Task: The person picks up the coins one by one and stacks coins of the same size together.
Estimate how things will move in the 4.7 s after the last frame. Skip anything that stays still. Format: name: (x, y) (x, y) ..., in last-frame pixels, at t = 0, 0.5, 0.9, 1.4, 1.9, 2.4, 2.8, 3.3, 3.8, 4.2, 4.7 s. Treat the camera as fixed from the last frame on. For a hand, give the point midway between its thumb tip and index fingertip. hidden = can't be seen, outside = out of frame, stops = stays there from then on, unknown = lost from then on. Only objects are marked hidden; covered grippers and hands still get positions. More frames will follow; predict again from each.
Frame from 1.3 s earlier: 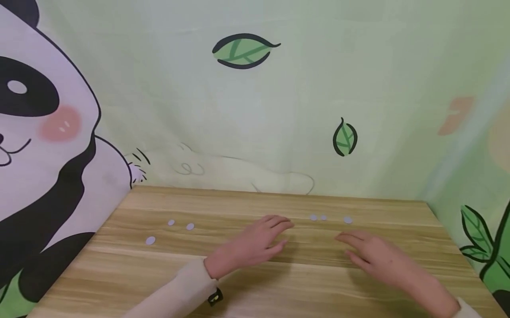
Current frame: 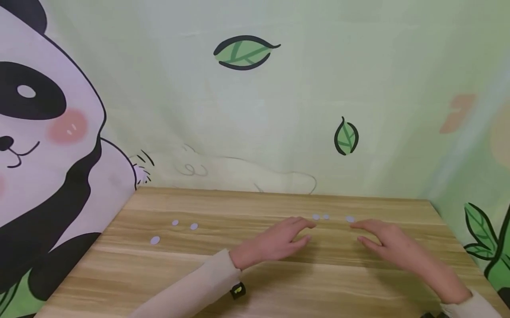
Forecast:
left hand: (306, 225) (311, 224) (318, 222) (323, 219) (332, 215) (336, 212) (337, 216) stops
right hand: (342, 226) (344, 225) (346, 223) (348, 220) (347, 217) (347, 217) (346, 217) (342, 215) stops

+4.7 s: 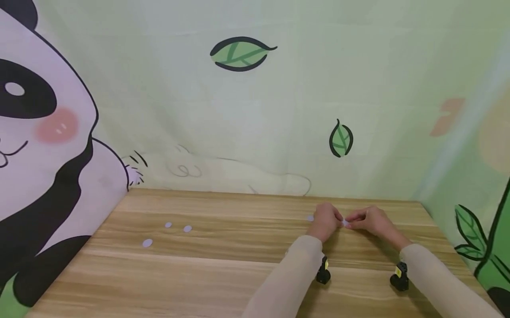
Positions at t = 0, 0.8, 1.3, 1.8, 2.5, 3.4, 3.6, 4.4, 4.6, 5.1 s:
large silver coin: (345, 223) (341, 229) (334, 230) (320, 231) (301, 229) (277, 224) (273, 223) (263, 222) stops
left hand: (333, 218) (330, 223) (325, 224) (311, 224) (294, 222) (272, 218) (269, 217) (259, 217) stops
right hand: (335, 218) (331, 223) (325, 224) (311, 224) (295, 223) (273, 219) (269, 218) (260, 217) stops

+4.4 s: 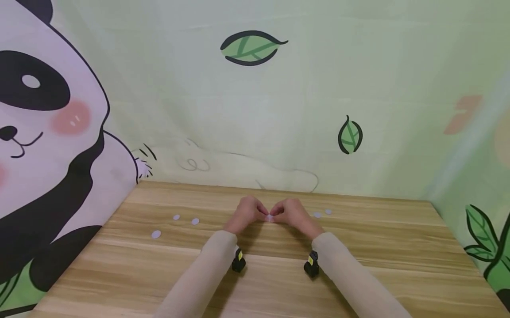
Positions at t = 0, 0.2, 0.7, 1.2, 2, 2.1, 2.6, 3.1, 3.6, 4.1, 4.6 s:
left hand: (265, 212) (265, 212) (265, 213) (265, 213) (265, 214) (265, 213) (263, 213) (252, 209) (242, 212) (240, 216) (237, 217)

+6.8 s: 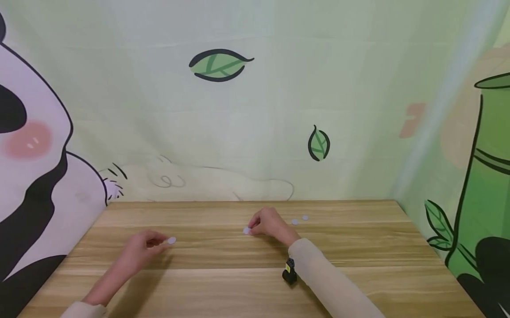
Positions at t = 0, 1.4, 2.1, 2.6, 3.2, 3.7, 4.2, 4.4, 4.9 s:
large silver coin: (129, 258) (129, 258) (131, 257) (133, 256) (134, 256) (136, 255) stops
left hand: (172, 236) (131, 254) (139, 251) (142, 249) stops

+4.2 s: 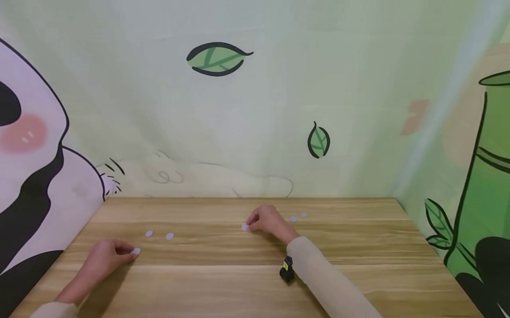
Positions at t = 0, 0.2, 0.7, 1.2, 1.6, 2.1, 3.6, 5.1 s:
large silver coin: (135, 252) (136, 252) (136, 252) (144, 251) (152, 249) (163, 244) (201, 235) (243, 227)
left hand: (143, 245) (143, 245) (143, 246) (152, 245) (159, 243) (169, 239) (203, 231) (240, 223)

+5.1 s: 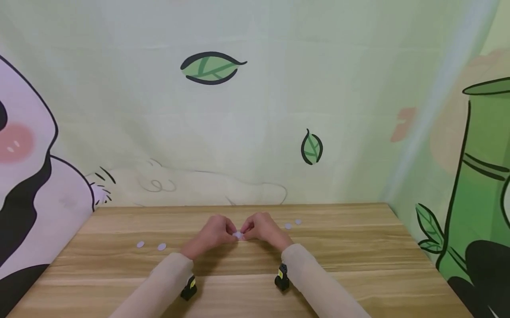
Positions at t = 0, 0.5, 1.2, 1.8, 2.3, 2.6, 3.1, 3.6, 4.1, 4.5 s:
right hand: (241, 229) (241, 229) (242, 229) (242, 230) (242, 230) (242, 230) (248, 221) (276, 212) (284, 217) (286, 218)

